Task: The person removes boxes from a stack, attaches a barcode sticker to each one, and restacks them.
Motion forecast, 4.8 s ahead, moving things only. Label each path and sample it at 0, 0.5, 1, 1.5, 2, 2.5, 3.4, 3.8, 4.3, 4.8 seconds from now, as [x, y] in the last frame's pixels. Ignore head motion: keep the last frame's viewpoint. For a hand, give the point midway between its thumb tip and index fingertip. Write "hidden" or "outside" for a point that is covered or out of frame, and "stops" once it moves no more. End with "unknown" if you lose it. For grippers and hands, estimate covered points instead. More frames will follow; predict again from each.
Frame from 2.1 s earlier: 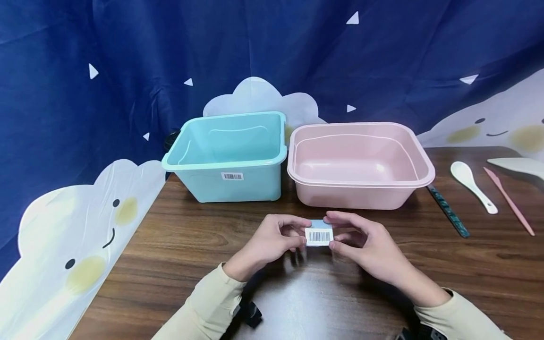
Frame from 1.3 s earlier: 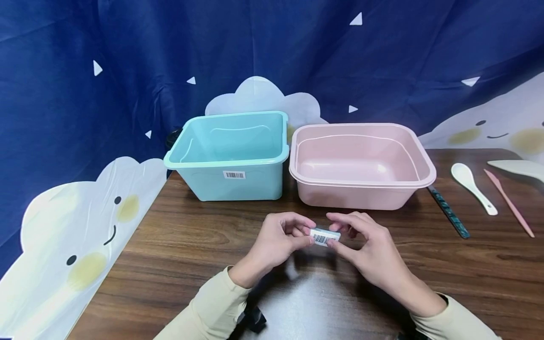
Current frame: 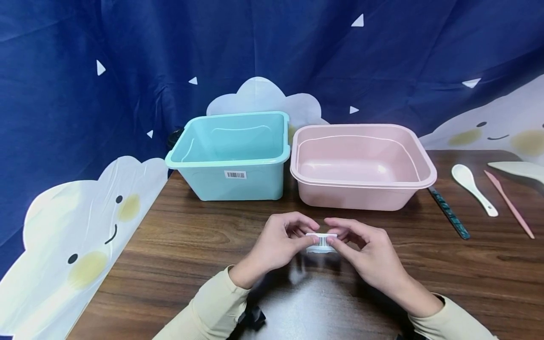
white barcode sticker: [321, 240] [323, 238] [324, 234] [327, 232] [335, 226] [344, 217] [347, 213] stops
pale blue sticker backing paper: [321, 248] [321, 250] [324, 250] [326, 248] [327, 243] [323, 245] [318, 256] [320, 263] stops
left hand: [324, 235] [325, 234] [327, 235] [326, 237] [325, 232] [321, 231] [325, 241] [326, 241] [336, 236] [340, 228]
right hand: [332, 231] [332, 231] [333, 233] [337, 231] [345, 226] [355, 217] [357, 212] stops

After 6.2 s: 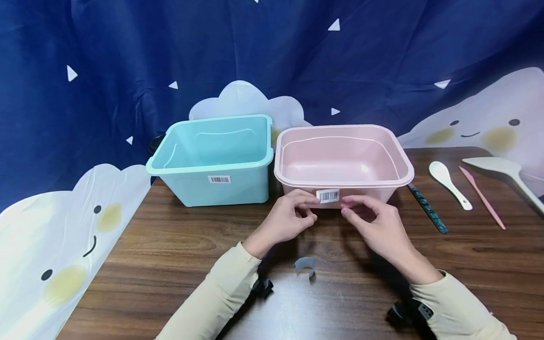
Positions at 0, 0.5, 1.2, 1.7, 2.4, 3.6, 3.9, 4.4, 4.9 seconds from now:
white barcode sticker: [327, 195] [327, 193] [324, 191] [318, 188] stops
right hand: [348, 205] [336, 211] [334, 213] [329, 218] stops

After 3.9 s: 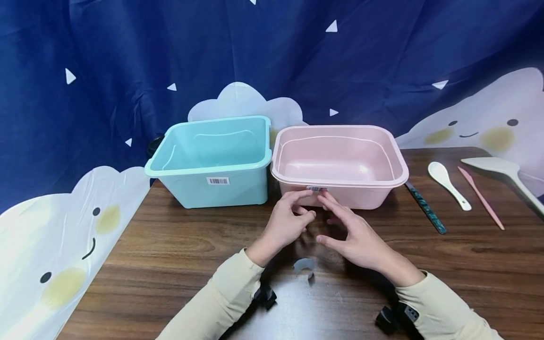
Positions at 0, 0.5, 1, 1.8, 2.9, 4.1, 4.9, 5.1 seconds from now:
left hand: [320, 203] [319, 203] [319, 202] [318, 202] [314, 202] [301, 196] [284, 189] [283, 185]
right hand: [323, 217] [323, 217] [323, 218] [323, 218] [324, 218] [334, 216] [376, 184] [401, 170]

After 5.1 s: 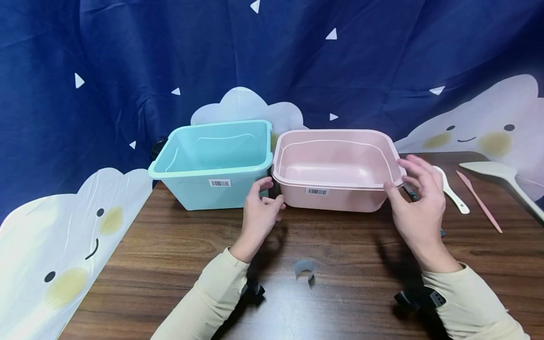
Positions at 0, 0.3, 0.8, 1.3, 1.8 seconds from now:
right hand: [399, 172] [411, 168] [403, 175] stops

